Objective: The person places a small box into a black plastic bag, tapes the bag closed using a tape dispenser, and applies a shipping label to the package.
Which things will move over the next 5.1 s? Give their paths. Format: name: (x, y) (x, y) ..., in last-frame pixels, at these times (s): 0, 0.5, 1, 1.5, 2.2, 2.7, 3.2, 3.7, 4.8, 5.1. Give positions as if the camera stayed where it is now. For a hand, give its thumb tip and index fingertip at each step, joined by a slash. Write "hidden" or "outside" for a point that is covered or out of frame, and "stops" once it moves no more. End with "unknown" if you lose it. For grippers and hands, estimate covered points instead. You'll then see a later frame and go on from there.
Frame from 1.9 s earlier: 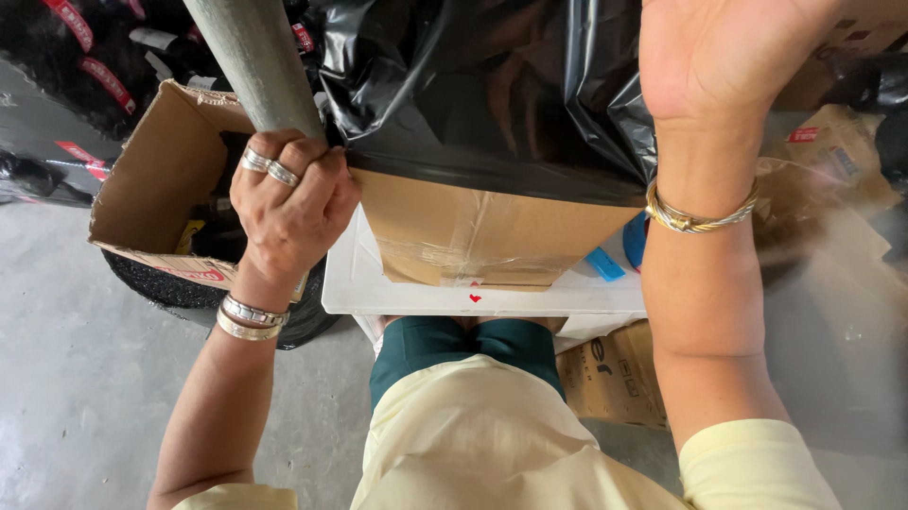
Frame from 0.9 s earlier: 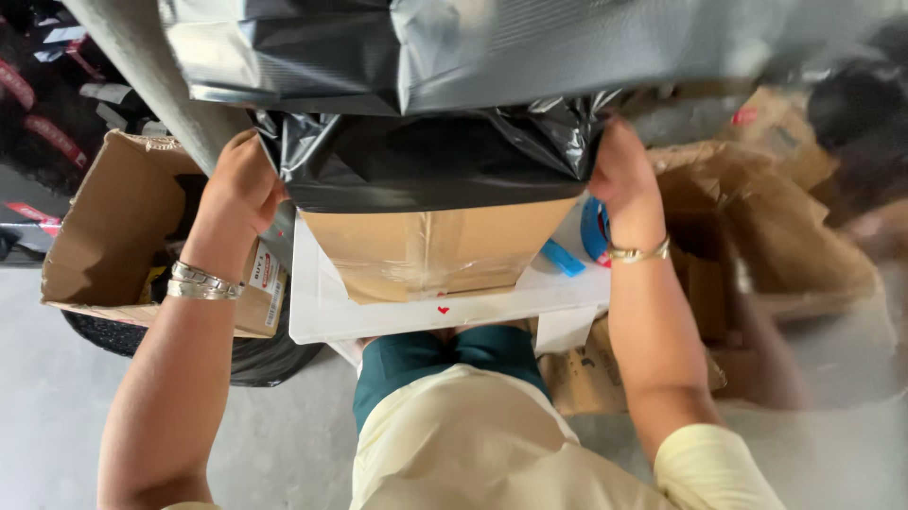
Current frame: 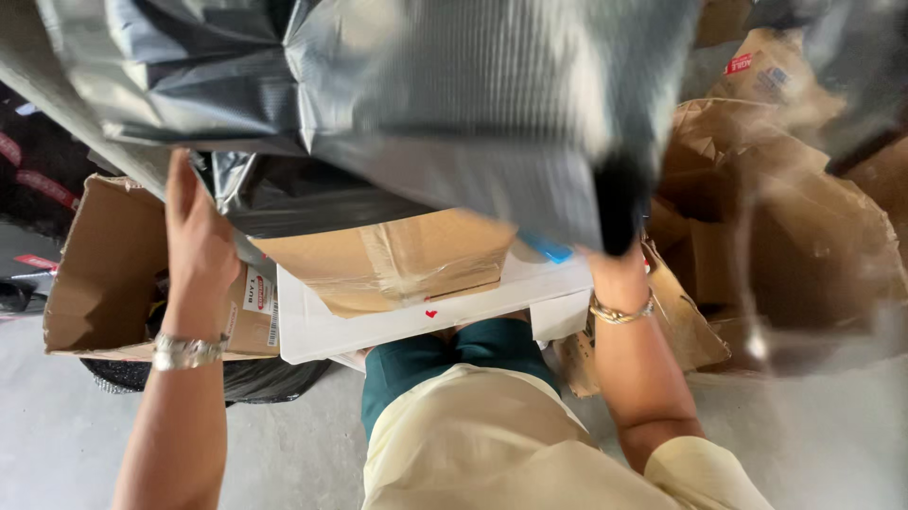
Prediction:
taped brown cardboard box: (380, 248) (366, 238) (382, 194) (387, 205) (381, 209) (373, 233) (385, 289) hidden (394, 304) (376, 309)
black plastic bag: (383, 99) (348, 104) (386, 59) (377, 82) (372, 86) (363, 108) (382, 145) (372, 193) (383, 141) (343, 216)
left hand: (202, 171)/(183, 146) (251, 208)/(258, 176) (297, 222)/(307, 200) (306, 255)/(305, 222) (310, 262)/(305, 225) (311, 268)/(301, 228) (304, 309)/(303, 275) (212, 221)/(219, 190) (217, 180)/(157, 140) (208, 178)/(188, 154)
right hand: (570, 166)/(555, 168) (495, 195)/(490, 191) (506, 140)/(539, 94) (524, 121)/(522, 102) (508, 131)/(508, 128) (511, 172)/(513, 168) (553, 171)/(540, 138) (529, 136)/(529, 137) (498, 240)/(500, 202) (384, 403)/(392, 330)

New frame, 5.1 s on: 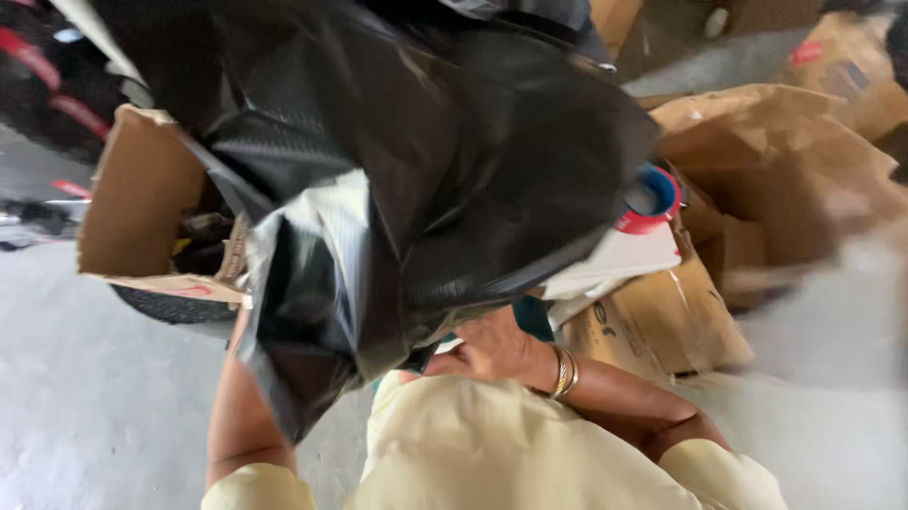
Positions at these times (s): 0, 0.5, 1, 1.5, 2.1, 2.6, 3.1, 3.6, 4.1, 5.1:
taped brown cardboard box: (424, 282) (394, 286) (408, 306) (404, 287) (409, 298) (397, 302) (426, 252) (428, 248) (429, 242) (431, 225)
black plastic bag: (404, 184) (396, 125) (415, 143) (426, 141) (431, 152) (442, 149) (409, 129) (457, 118) (444, 120) (445, 112)
left hand: (279, 130)/(259, 104) (266, 114)/(274, 115) (460, 301)/(273, 225) (450, 271)/(278, 204) (429, 266)/(282, 198) (428, 270)/(263, 184) (359, 267)/(257, 168) (352, 251)/(245, 154) (301, 227)/(325, 236) (307, 179)/(262, 102)
right hand: (419, 375)/(441, 303) (385, 318)/(444, 211) (517, 213)/(509, 189) (483, 226)/(488, 251) (478, 272)/(483, 304) (451, 277)/(442, 290) (598, 141)/(589, 137) (584, 153)/(594, 184) (586, 136)/(573, 162) (584, 62)/(554, 54)

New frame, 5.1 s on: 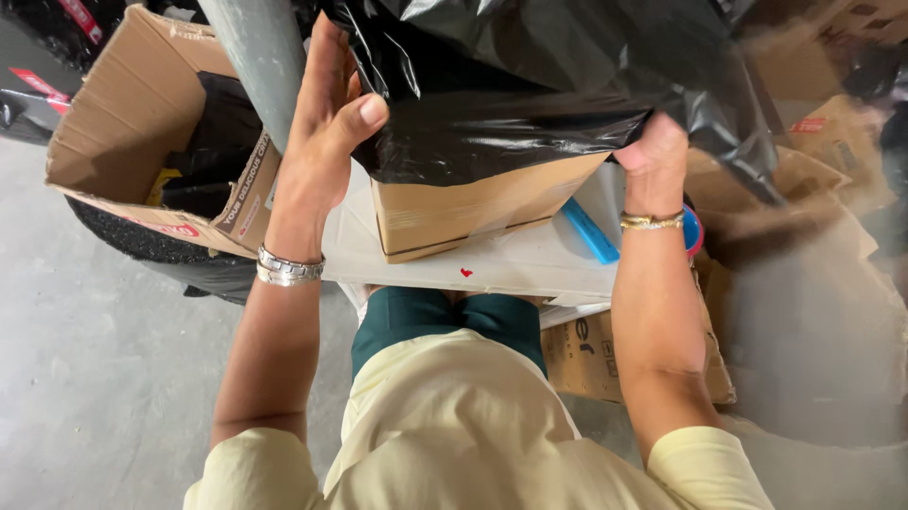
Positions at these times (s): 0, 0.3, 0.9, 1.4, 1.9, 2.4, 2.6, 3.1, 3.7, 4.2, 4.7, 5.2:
taped brown cardboard box: (475, 201) (476, 200) (471, 200) (468, 205) (461, 201) (465, 194) (463, 209) (463, 213) (456, 218) (458, 217) (425, 226) (477, 248)
black plastic bag: (525, 85) (535, 101) (537, 91) (572, 79) (579, 91) (600, 60) (592, 84) (585, 106) (572, 117) (573, 101) (568, 117) (564, 129)
left hand: (380, 120)/(337, 17) (385, 102)/(335, 8) (378, 94)/(335, 3) (390, 126)/(350, 9) (402, 96)/outside (370, 116)/(346, 77) (377, 127)/(379, 160) (368, 140)/(369, 168) (374, 186)/(381, 161) (374, 184)/(380, 174) (476, 317)/(482, 302) (378, 120)/(349, 51)
right hand: (668, 71)/(638, 55) (654, 95)/(656, 67) (665, 79)/(641, 62) (687, 91)/(646, 55) (683, 96)/(646, 59) (777, 83)/(738, 17) (832, 81)/(794, 6) (824, 95)/(797, 29) (794, 111)/(773, 57) (707, 148)/(693, 118) (562, 196)/(561, 185) (587, 257)/(608, 168)

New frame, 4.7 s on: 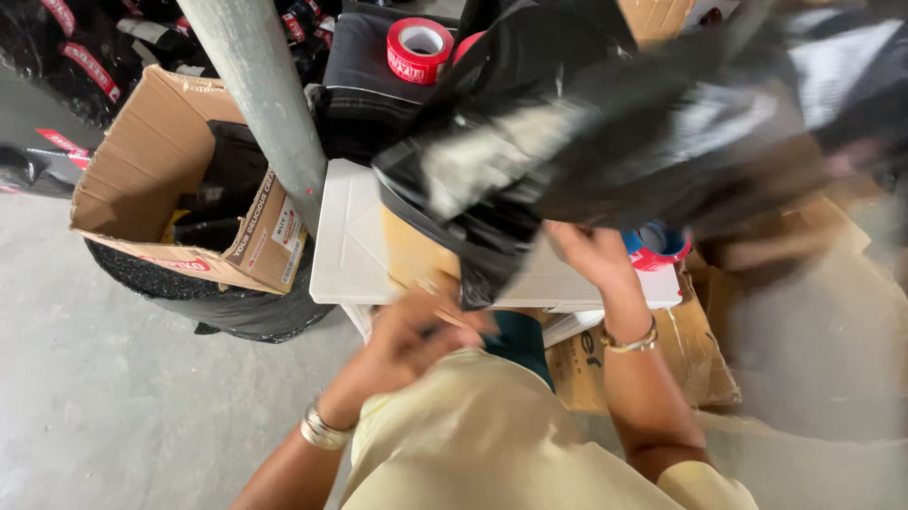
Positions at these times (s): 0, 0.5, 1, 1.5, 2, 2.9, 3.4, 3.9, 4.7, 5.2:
taped brown cardboard box: (426, 255) (474, 273) (464, 230) (473, 228) (481, 229) (474, 213) (517, 247) (517, 247) (499, 239) (489, 223)
black plastic bag: (553, 149) (547, 161) (504, 114) (504, 101) (499, 114) (503, 50) (513, 78) (530, 70) (483, 71) (476, 61)
left hand: (477, 338)/(481, 325) (379, 164)/(352, 105) (545, 365)/(544, 307) (349, 149)/(368, 79) (386, 179)/(369, 107) (377, 210)/(364, 154) outside outside (384, 206)/(356, 119) (400, 209)/(382, 151)
right hand: (555, 221)/(554, 210) (576, 278)/(592, 194) (615, 180)/(618, 149) (604, 210)/(631, 116) (616, 201)/(604, 142) (564, 232)/(568, 179) outside/(725, 13) outside (609, 220)/(600, 121) (616, 203)/(596, 140)

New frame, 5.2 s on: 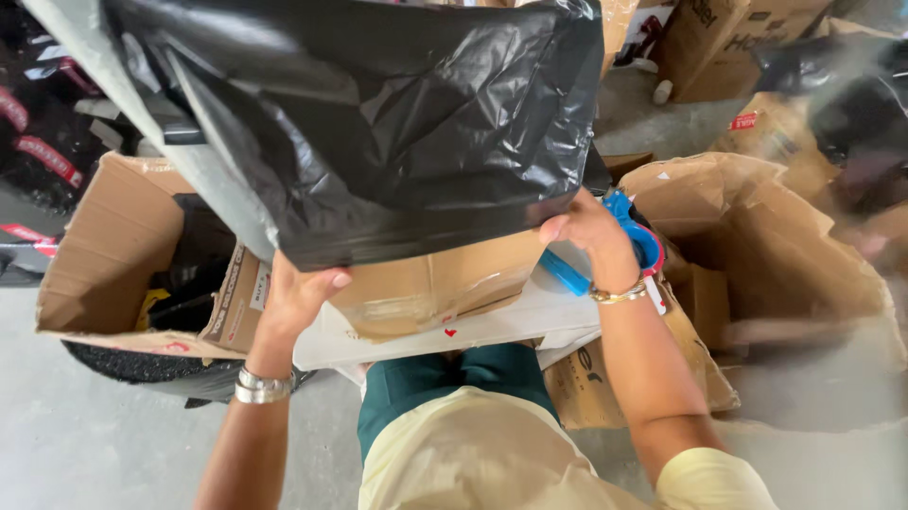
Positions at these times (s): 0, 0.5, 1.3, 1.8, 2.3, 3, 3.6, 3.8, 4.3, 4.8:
taped brown cardboard box: (433, 276) (427, 288) (427, 298) (422, 269) (407, 292) (422, 289) (446, 276) (459, 282) (458, 288) (447, 290)
black plastic bag: (397, 127) (419, 165) (426, 176) (426, 144) (413, 144) (426, 152) (394, 159) (382, 154) (348, 173) (340, 167)
left hand: (349, 275)/(326, 222) (353, 267)/(271, 195) (334, 248)/(242, 184) (370, 291)/(271, 212) (292, 281)/(283, 269) (313, 298)/(300, 298) (294, 257)/(284, 238) (307, 248)/(295, 249) (279, 259)/(238, 231) (276, 265)/(243, 261)
right hand: (554, 232)/(528, 175) (577, 223)/(539, 165) (575, 180)/(561, 134) (552, 190)/(533, 167) (558, 176)/(549, 171) (559, 190)/(553, 187) (549, 196)/(545, 182) (541, 179)/(544, 166) (530, 165)/(531, 153) (526, 165)/(531, 162)

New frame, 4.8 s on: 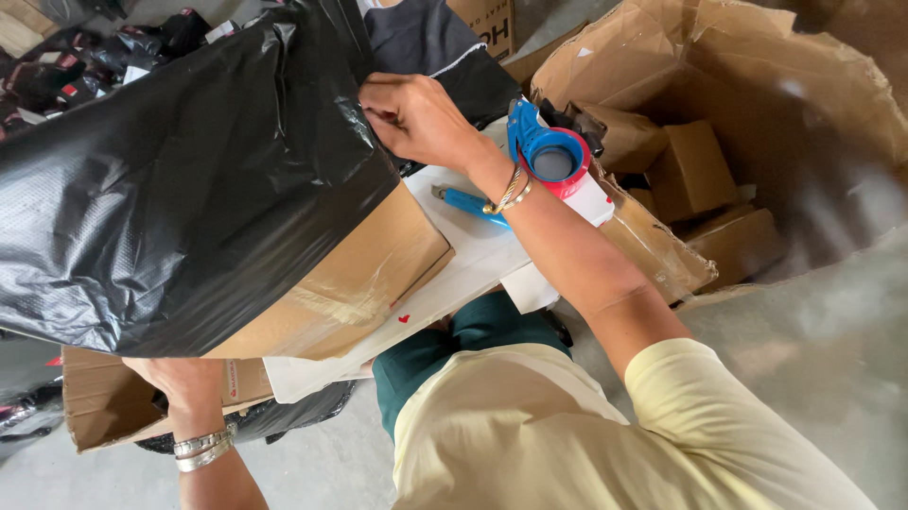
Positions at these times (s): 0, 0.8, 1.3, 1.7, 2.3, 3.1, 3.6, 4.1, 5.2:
taped brown cardboard box: (355, 276) (359, 283) (353, 279) (361, 294) (374, 283) (379, 291) (298, 352) (284, 345) (240, 353)
black plastic bag: (199, 198) (208, 199) (212, 187) (203, 195) (190, 195) (202, 201) (262, 195) (189, 193) (126, 148)
left hand: (217, 305)/(186, 314) (227, 309)/(164, 304) (193, 307)/(187, 325) (112, 315)/(147, 286) (199, 296)/(194, 309) (135, 347)/(131, 342) (209, 302)/(191, 266) (183, 322)/(162, 279) (215, 355)/(215, 372)
right hand: (372, 114)/(375, 109) (374, 122)/(358, 107) (388, 121)/(383, 113) (412, 151)/(406, 136) (346, 112)/(311, 99) (387, 175)/(369, 165) (331, 351)/(328, 335) (161, 357)/(133, 248) (172, 310)/(181, 296)

